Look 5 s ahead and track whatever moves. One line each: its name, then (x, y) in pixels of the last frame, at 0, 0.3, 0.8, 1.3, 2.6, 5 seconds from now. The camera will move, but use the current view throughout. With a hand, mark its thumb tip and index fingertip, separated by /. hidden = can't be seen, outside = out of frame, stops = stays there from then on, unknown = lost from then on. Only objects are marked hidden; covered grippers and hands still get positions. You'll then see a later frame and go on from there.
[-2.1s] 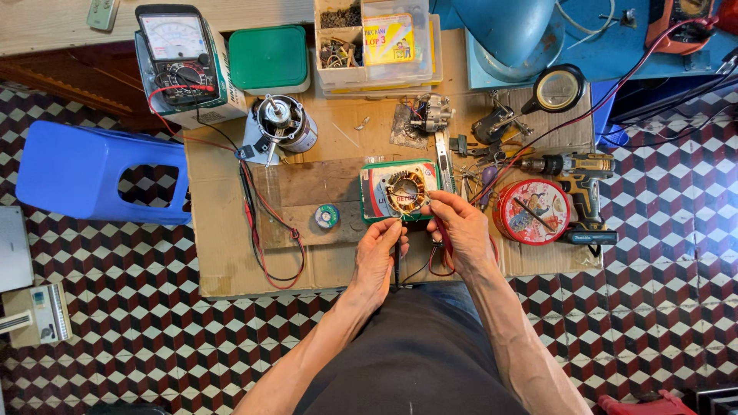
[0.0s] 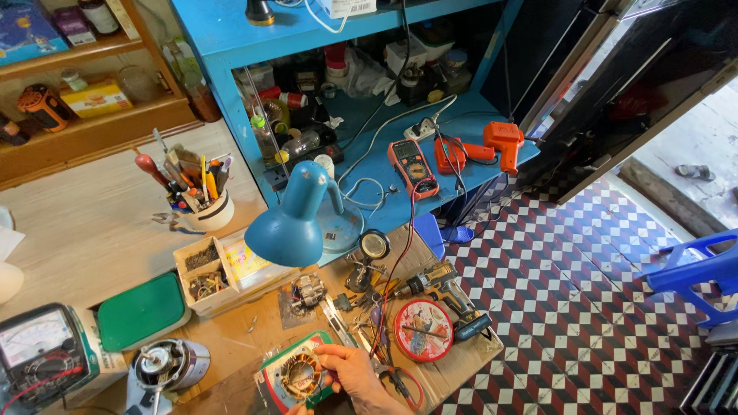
red multimeter probe: hidden (348, 357) (344, 360) (345, 363) (345, 392) hidden
left hand: (298, 388)/(301, 383) (303, 393)/(306, 388) (303, 389)/(306, 385) (304, 386)/(308, 382) (301, 384)/(305, 379) (313, 377)/(311, 377)
right hand: (323, 354)/(316, 346) (329, 343)/(323, 334) (329, 340)/(324, 331) (331, 342)/(326, 334) (329, 373)/(324, 368) (340, 379)/(333, 372)

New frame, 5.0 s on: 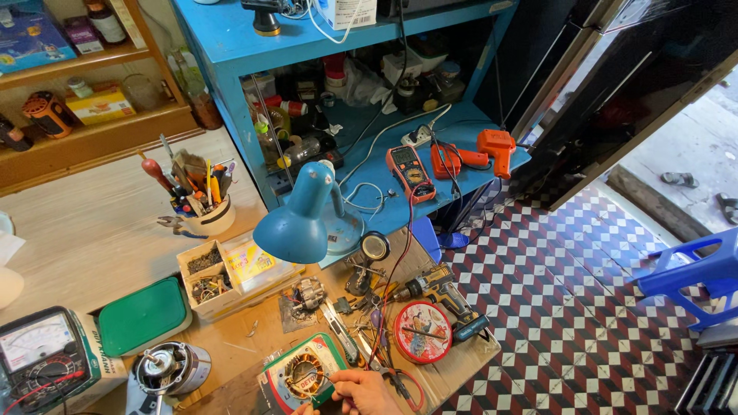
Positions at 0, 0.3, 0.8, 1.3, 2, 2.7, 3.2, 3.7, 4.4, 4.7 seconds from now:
red multimeter probe: hidden hidden hidden (349, 375) (353, 384) (358, 378) (341, 411) stops
left hand: (313, 386)/(312, 386) (313, 382)/(312, 382) (311, 387)/(310, 387) (307, 395)/(308, 393) (314, 412)/(315, 408) (311, 395)/(314, 390) stops
right hand: (341, 386)/(334, 380) (342, 385)/(335, 379) (339, 378)/(331, 374) (340, 366)/(333, 361) (342, 374)/(336, 367) (345, 361)/(340, 353) (331, 395)/(324, 388) stops

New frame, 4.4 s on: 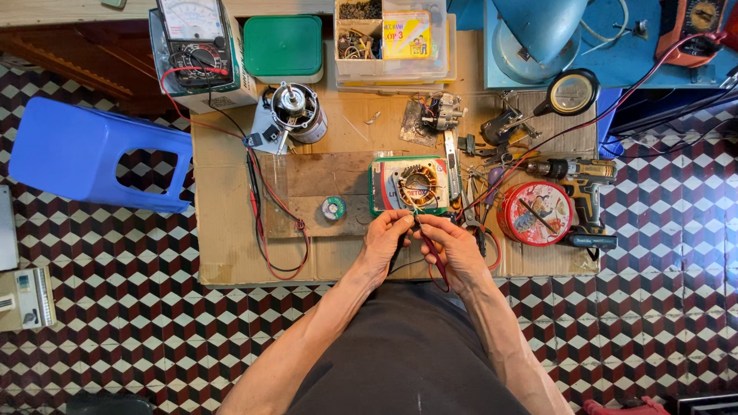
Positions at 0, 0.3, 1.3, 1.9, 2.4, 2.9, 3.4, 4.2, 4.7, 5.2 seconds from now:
black multimeter probe: (399, 242) (399, 242) (398, 242) (398, 239) (399, 237) (390, 239) (383, 240) hidden hidden hidden
left hand: (408, 217)/(410, 215) (408, 218)/(410, 215) (407, 218)/(409, 216) (406, 219)/(408, 217) (407, 220)/(408, 218) (403, 219)/(407, 216) (391, 221)/(388, 217) (398, 216)/(393, 212) (398, 216)/(392, 213) (394, 216)/(387, 214)
right hand: (428, 226)/(420, 218) (428, 228)/(419, 219) (427, 227)/(418, 219) (425, 229)/(418, 221) (421, 223)/(415, 216) (420, 219)/(411, 217) (410, 233)/(400, 233) stops

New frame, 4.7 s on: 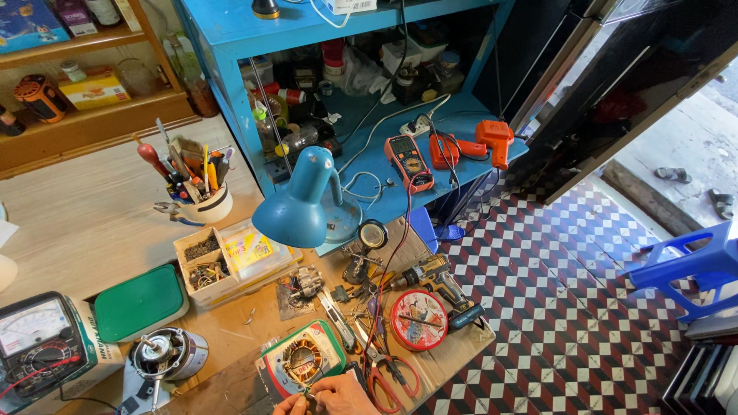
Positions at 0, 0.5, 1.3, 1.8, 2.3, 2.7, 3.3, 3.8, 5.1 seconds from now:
left hand: (308, 378)/(304, 378) (307, 381)/(302, 381) (305, 386)/(300, 387) (307, 388)/(304, 387) (308, 392)/(306, 391) stops

